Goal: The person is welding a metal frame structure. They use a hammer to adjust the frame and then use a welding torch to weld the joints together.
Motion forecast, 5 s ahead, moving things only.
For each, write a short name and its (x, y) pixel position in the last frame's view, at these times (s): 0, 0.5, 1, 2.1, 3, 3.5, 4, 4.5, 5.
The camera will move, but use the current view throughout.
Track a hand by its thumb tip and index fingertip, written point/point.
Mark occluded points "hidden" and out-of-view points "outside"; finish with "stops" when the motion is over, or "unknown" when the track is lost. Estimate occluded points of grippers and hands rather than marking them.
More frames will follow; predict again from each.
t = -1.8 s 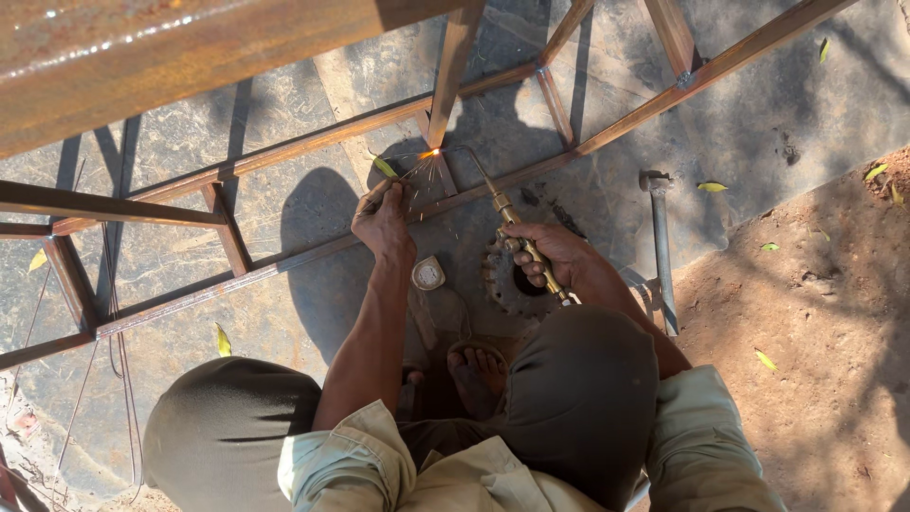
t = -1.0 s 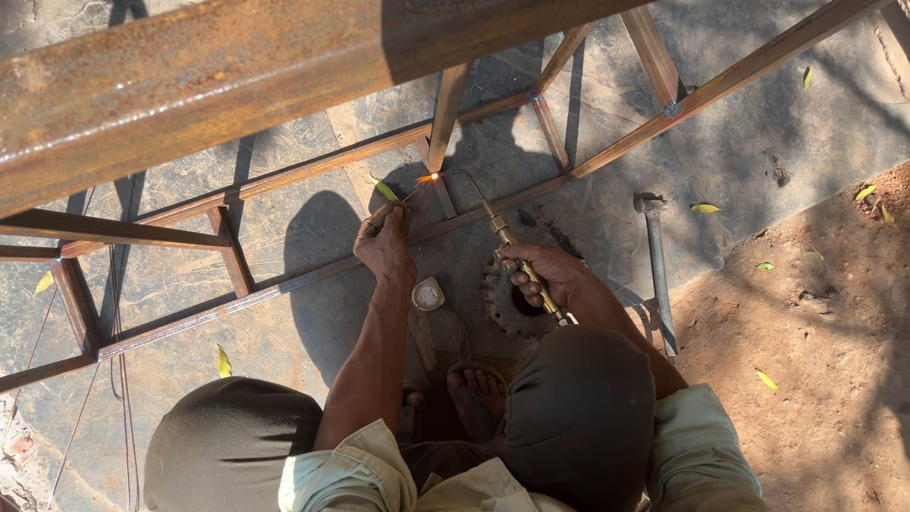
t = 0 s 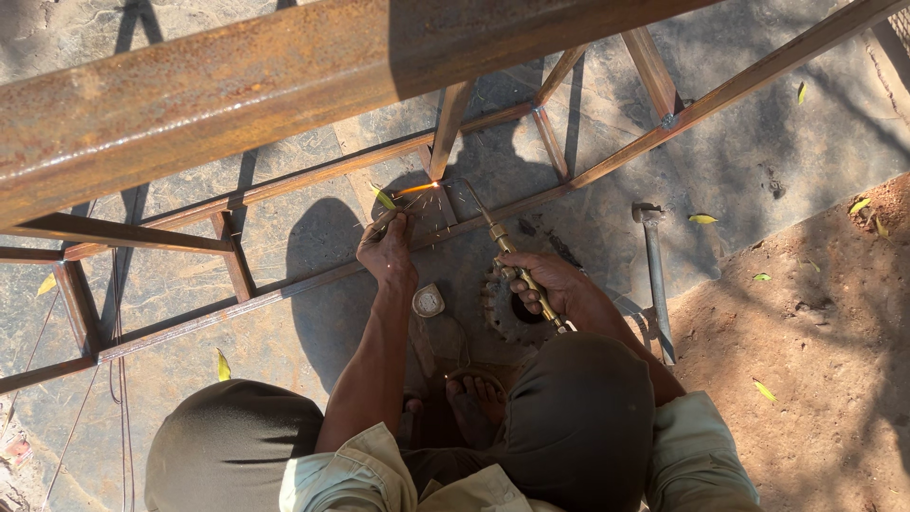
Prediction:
brass gas welding torch: (508, 247) (508, 248) (506, 247) (534, 277) stops
thin metal filler rod: (409, 203) (409, 204) (409, 203) (434, 240) stops
left hand: (400, 215)/(397, 210) (399, 215)/(396, 211) (399, 215)/(398, 211) (417, 252)/(416, 250) (418, 245)/(418, 248) (413, 248)/(413, 246) (413, 248)/(413, 246) (418, 245)/(418, 244) (419, 245)/(419, 243)
right hand: (502, 254)/(502, 275) (502, 254)/(501, 277) (500, 255)/(502, 275) (535, 298)/(538, 311) stops

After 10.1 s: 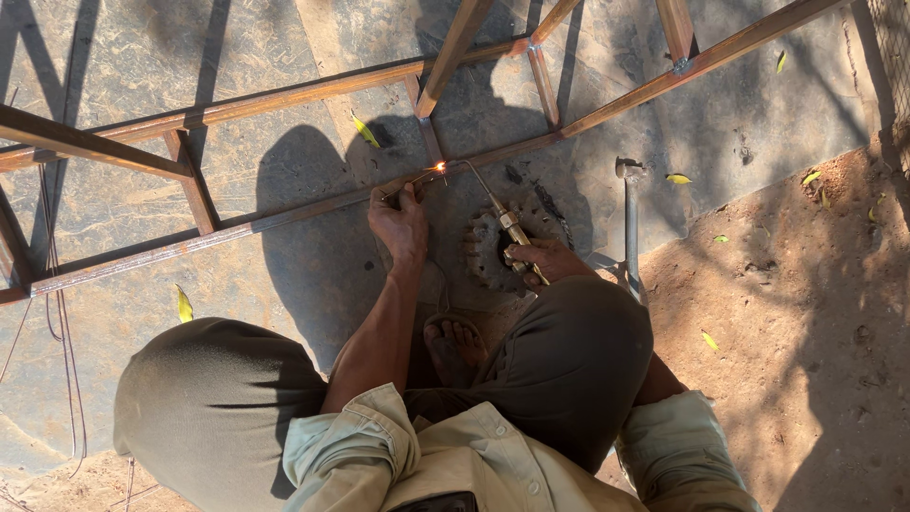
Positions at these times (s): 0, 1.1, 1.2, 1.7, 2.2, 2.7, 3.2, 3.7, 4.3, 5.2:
brass gas welding torch: (515, 229) (513, 229) (513, 230) (513, 229) (513, 229) (513, 229) (512, 230) (512, 229) (537, 234) (559, 259)
thin metal filler rod: (417, 178) (416, 178) (417, 179) (417, 178) (417, 178) (416, 178) (418, 178) (418, 178) (396, 204) (353, 255)
left hand: (407, 183)/(408, 182) (406, 183)/(408, 182) (408, 182)/(408, 181) (407, 184)/(409, 183) (407, 184)/(408, 181) (407, 184)/(409, 183) (410, 181)/(412, 180) (408, 181)/(410, 180) (398, 170)/(397, 162) outside
right hand: (509, 250)/(510, 262) (509, 250)/(510, 261) (509, 250)/(510, 261) (508, 250)/(510, 262) (508, 251)/(510, 261) (508, 249)/(510, 260) (507, 250)/(509, 262) (507, 250)/(508, 262) (529, 268)/(534, 242) (571, 271)/(570, 261)

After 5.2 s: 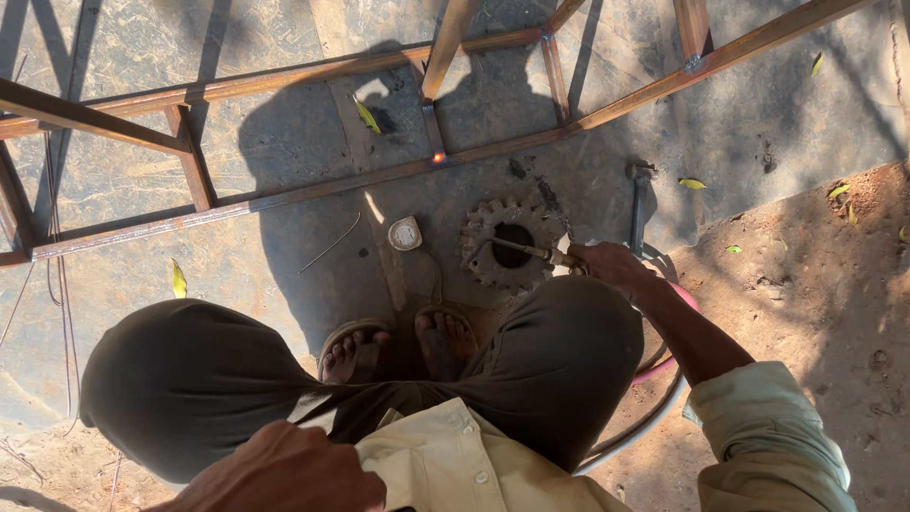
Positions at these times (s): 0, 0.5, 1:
left hand: outside (303, 435)/(308, 412) (331, 267)/(339, 220)
right hand: (572, 273)/(572, 262) (591, 239)/(590, 212) (385, 332)/(350, 327)

